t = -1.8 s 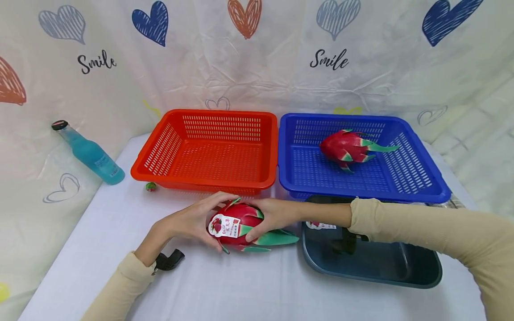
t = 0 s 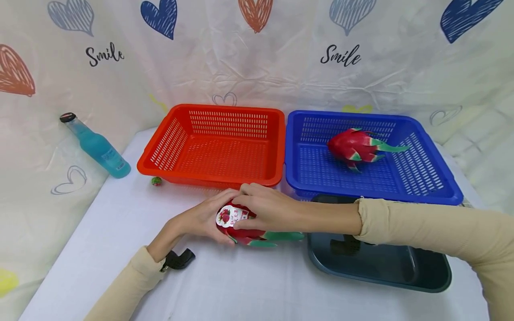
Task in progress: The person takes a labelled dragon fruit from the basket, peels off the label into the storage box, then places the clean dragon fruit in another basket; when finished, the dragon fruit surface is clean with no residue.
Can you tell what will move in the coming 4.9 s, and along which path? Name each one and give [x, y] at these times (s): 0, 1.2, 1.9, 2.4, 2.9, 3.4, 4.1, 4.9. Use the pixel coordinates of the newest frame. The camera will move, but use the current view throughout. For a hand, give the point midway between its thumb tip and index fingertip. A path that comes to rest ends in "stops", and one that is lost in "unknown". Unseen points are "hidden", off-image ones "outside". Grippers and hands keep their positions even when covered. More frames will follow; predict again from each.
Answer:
right hand: [240, 220] [236, 217] [239, 210] stops

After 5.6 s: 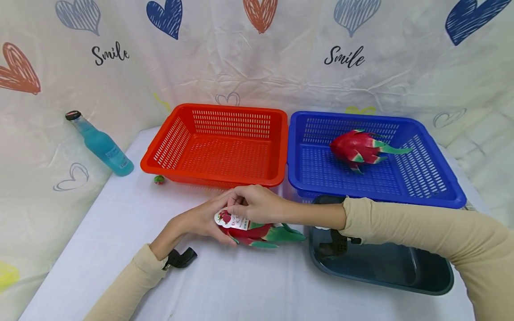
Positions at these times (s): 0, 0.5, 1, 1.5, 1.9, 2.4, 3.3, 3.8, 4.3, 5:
white printed fruit label: [231, 219] [231, 216] [250, 216] [295, 221] [324, 220] [358, 238] [367, 234] stops
right hand: [237, 213] [236, 208] [255, 209] [298, 214] [328, 215] [362, 230] [374, 229] stops

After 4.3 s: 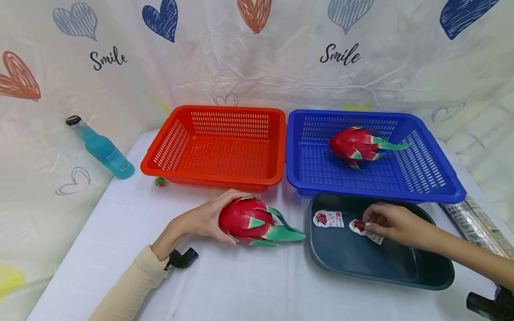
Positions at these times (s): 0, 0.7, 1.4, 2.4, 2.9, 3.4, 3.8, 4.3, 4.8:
right hand: [373, 228] [374, 229] [373, 229] [374, 229] [380, 231] [377, 228] [400, 200] [475, 161] [461, 166]

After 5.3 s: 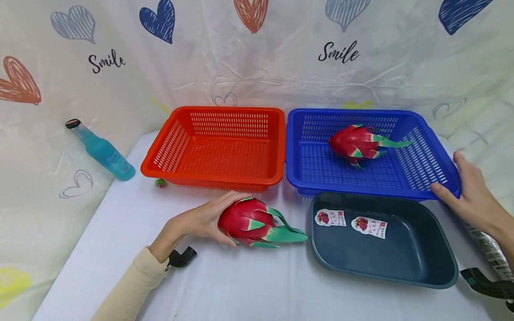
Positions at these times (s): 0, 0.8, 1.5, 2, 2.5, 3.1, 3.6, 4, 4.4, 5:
red dragon fruit with green tips: [251, 223] [250, 224] [251, 225] [253, 225] [253, 225] [245, 209] [262, 206] [293, 188] [349, 153] [383, 147]
left hand: [251, 222] [251, 225] [249, 226] [250, 226] [251, 226] [246, 211] [264, 209] [292, 191] [350, 157] [389, 146]

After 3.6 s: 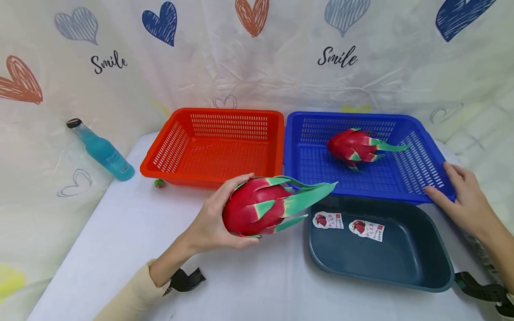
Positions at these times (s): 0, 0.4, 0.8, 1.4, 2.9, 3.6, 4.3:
red dragon fruit with green tips: [260, 207] [291, 190] [347, 156] [380, 150] [380, 165] [375, 171] [367, 175]
left hand: [262, 210] [290, 193] [348, 160] [386, 150] [393, 162] [392, 172] [382, 175]

